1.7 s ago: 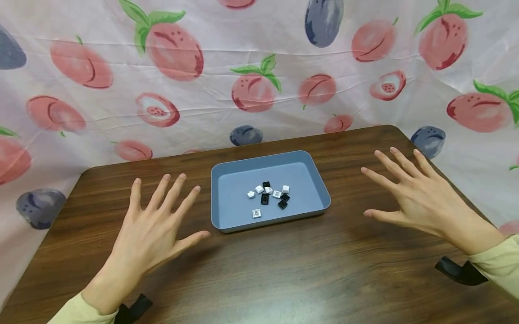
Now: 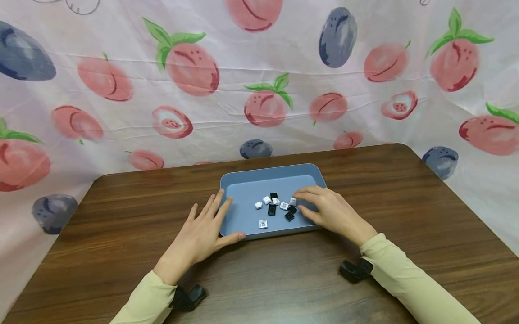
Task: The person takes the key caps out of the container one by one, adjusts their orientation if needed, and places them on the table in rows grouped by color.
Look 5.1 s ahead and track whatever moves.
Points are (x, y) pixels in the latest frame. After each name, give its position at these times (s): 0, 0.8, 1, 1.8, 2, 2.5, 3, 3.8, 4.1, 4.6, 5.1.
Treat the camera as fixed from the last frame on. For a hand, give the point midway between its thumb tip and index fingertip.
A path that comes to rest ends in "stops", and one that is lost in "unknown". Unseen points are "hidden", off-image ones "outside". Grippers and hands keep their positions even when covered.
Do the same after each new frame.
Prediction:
white key cap: (293, 201) (292, 198) (292, 197) (292, 202) (294, 200) (295, 201) (273, 210) (251, 248) (247, 249) stops
right hand: (286, 203) (282, 199) (284, 200) (281, 201) (283, 201) (283, 201) (263, 211) (240, 248) stops

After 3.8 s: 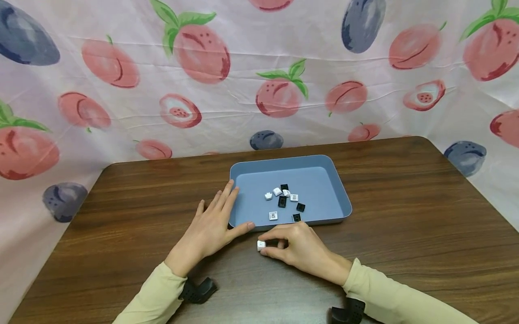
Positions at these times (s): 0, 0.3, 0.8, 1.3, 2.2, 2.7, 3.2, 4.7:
right hand: (250, 245) (246, 245) (246, 247) (247, 247) (266, 213) (286, 198) (288, 197) (291, 196)

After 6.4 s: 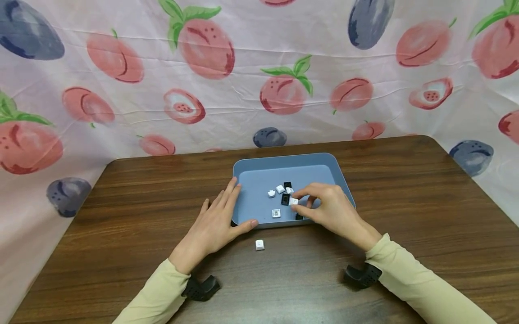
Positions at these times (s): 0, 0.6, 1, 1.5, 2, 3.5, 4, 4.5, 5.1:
white key cap: (294, 202) (279, 232) (275, 244) stops
white key cap: (289, 190) (289, 190) (289, 190) (289, 190) (289, 190) (289, 191) (289, 191) (294, 201) (300, 201)
right hand: (283, 204) (268, 234) (265, 243) (263, 243) (264, 233) (285, 194) (285, 195) (285, 201) (289, 201)

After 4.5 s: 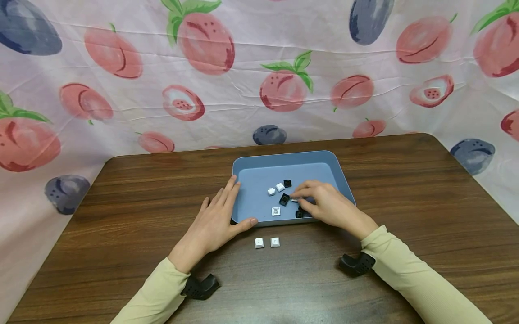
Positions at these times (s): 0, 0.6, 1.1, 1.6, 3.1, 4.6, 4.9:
white key cap: (294, 199) (300, 199) (300, 197) (296, 195) (292, 235) stops
right hand: (285, 199) (289, 198) (290, 196) (286, 197) (283, 235) (280, 204) (272, 205)

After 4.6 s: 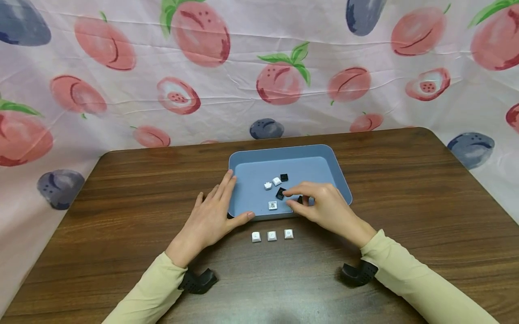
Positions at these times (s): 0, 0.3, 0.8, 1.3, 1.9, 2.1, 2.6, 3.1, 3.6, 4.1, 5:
white key cap: (272, 205) (272, 205) (272, 205) (277, 202) (278, 202) (280, 199) (281, 197) (284, 195) (283, 194) (291, 198) (305, 229)
right hand: (277, 199) (269, 200) (264, 208) (268, 206) (269, 200) (269, 198) (271, 197) (272, 196) (272, 194) (282, 201) (296, 230)

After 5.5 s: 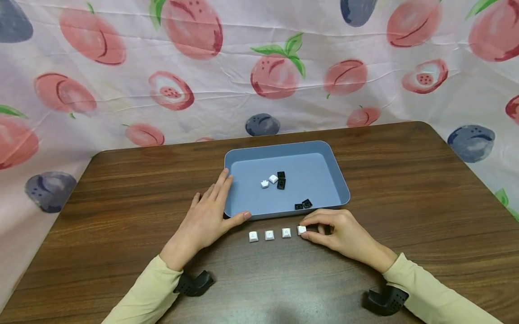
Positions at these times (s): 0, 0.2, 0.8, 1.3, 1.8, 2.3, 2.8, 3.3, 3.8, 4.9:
white key cap: (273, 179) (273, 179) (273, 179) (273, 179) (273, 179) (273, 179) (274, 181) (277, 186) (277, 186) (290, 190)
right hand: (292, 231) (295, 235) (295, 232) (294, 222) (287, 201) (272, 182) (263, 181) (264, 187) (264, 187) (280, 192)

